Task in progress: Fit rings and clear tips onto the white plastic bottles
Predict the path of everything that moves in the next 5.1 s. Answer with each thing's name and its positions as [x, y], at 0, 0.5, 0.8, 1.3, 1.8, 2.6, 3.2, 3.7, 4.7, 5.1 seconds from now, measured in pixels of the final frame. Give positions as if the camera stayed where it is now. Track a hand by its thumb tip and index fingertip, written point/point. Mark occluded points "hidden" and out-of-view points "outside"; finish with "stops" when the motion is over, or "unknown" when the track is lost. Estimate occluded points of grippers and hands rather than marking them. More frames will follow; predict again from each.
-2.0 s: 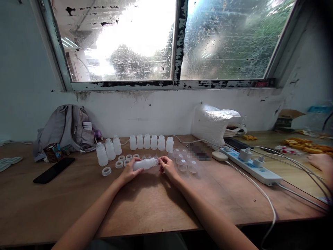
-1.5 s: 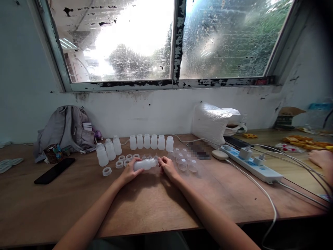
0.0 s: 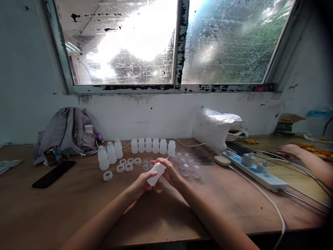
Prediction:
white plastic bottle: [155, 175] [144, 164] [140, 165] [141, 165] [142, 168] [144, 170] [145, 176] [151, 179] [150, 172] [150, 172]
white ring with clear tip: [162, 166] [152, 159] [149, 160] [150, 161] [152, 164] [154, 168] [156, 174] [161, 175] [150, 163] [149, 161]
clear dome cap: hidden hidden hidden [161, 157] [156, 163] [158, 168] [160, 174] [165, 174] [150, 159] [149, 157]
left hand: [156, 171]/[159, 175] [146, 169]/[143, 160] [141, 169]/[140, 160] [144, 170]/[141, 160] [143, 173]/[142, 163] [145, 176]/[145, 165] [147, 181]/[146, 171] [154, 183]/[151, 173] [152, 172]/[148, 158] [152, 158]/[150, 153]
right hand: [160, 159]/[157, 161] [157, 153]/[157, 153] [170, 159]/[171, 155] [165, 155]/[164, 152] [160, 160]/[159, 158] [161, 160]/[164, 169] [163, 164]/[163, 175] [169, 164]/[165, 171] [162, 161]/[160, 166] [161, 161]/[159, 166]

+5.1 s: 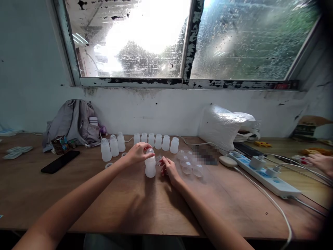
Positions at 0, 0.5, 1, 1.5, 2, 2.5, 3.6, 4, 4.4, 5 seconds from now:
white plastic bottle: [150, 167] [132, 140] [129, 142] stops
white ring with clear tip: [150, 156] hidden hidden hidden [128, 135] stops
clear dome cap: [150, 152] hidden hidden hidden [128, 132] stops
white screw ring: [108, 165] [108, 165] [108, 165] [108, 165] [108, 165] [107, 166] [146, 162] [150, 163] [152, 166] [154, 167]
clear silicone tip: hidden hidden hidden hidden hidden [160, 162] [156, 162] [154, 163] [154, 166] [154, 168]
left hand: [154, 153]/[152, 148] [134, 130]/[131, 128] [130, 133]/[127, 130] [132, 133]/[130, 127] [130, 169]/[132, 163] [120, 168]/[124, 164] [146, 160]/[149, 161] [149, 159]/[151, 161] [151, 162]/[154, 162] [153, 165]/[156, 164]
right hand: [163, 157]/[160, 162] [160, 158]/[157, 164] [161, 158]/[158, 161] [161, 158]/[159, 161] [162, 164]/[159, 161] [160, 167]/[157, 163] [157, 167]/[155, 165] stops

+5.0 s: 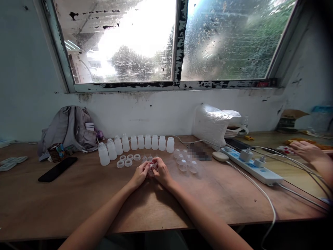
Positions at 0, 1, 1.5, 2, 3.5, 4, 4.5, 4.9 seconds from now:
white plastic bottle: [134, 142] [134, 142] [134, 142] [134, 142] hidden [135, 144] [148, 165] [150, 163]
white screw ring: [151, 167] [154, 166] [152, 167] [149, 166] [151, 163] [155, 160] [158, 158] [159, 156]
clear silicone tip: [152, 167] hidden hidden [149, 165] [154, 162] [158, 160] [162, 157] [163, 155]
right hand: [153, 167]/[152, 163] [153, 167]/[152, 164] [154, 167]/[151, 166] [152, 163]/[149, 161] [156, 161]/[157, 164] [160, 157]/[160, 160] [164, 155]/[163, 156] [165, 154]/[164, 155]

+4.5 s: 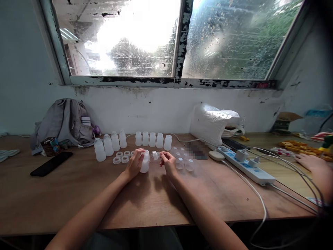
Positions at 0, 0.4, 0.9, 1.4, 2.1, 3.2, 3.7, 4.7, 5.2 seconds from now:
white screw ring: [155, 156] [156, 154] [155, 156] [153, 159] [156, 162] [158, 159] [156, 159] [150, 156] [152, 158]
clear dome cap: hidden hidden hidden hidden hidden hidden [173, 151] [158, 153] [156, 156]
left hand: [144, 156]/[145, 152] [151, 166]/[147, 152] [147, 167]/[147, 156] [145, 168]/[147, 156] [147, 171]/[151, 159] [155, 167]/[154, 160] [151, 169]/[151, 157] [145, 165]/[146, 154] [146, 167]/[147, 156]
right hand: [161, 153]/[160, 154] [163, 151]/[161, 152] [160, 153]/[159, 154] [159, 155]/[158, 156] [159, 155]/[166, 164] [160, 156]/[156, 155] [176, 151]/[176, 151] [162, 150]/[162, 150] [160, 152]/[159, 153]

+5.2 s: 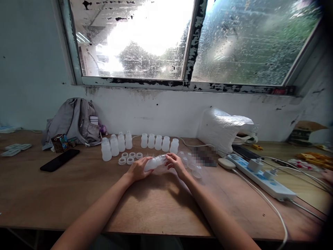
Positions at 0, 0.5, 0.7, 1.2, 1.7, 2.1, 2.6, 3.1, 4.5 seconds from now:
white plastic bottle: [151, 165] [152, 170] [151, 169] [151, 174] [152, 174] [155, 167] [155, 165] [155, 164] [137, 141]
white screw ring: [159, 161] [161, 168] [161, 169] [161, 172] [162, 172] [164, 166] [155, 156] [156, 155] hidden
clear dome cap: [163, 160] [165, 167] [165, 169] [165, 172] [166, 173] [169, 166] [156, 152] [156, 151] hidden
left hand: [152, 170]/[154, 159] [154, 176]/[157, 164] [153, 176]/[158, 164] [154, 181]/[158, 167] [155, 182]/[159, 167] [156, 175]/[158, 161] [158, 171]/[155, 158] [160, 153]/[158, 148] [141, 131]/[138, 127]
right hand: [167, 156]/[166, 156] [167, 157]/[164, 165] [165, 159]/[165, 167] [166, 163]/[167, 171] [167, 165]/[168, 172] [168, 157]/[165, 164] [171, 152]/[161, 155] [173, 152]/[164, 157] [163, 159]/[160, 165]

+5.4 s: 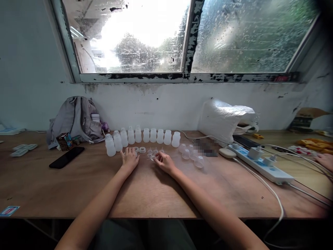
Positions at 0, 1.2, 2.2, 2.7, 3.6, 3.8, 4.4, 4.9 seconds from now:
white screw ring: [132, 153] [149, 157] [150, 159] [151, 159] [151, 161] [152, 161] [152, 161] [148, 156]
left hand: [138, 155]/[136, 151] [151, 162]/[151, 153] [151, 163]/[152, 155] [152, 164]/[153, 155] [152, 161]/[154, 158] [152, 164]/[154, 158] [152, 161]/[154, 158] [148, 155]/[149, 152]

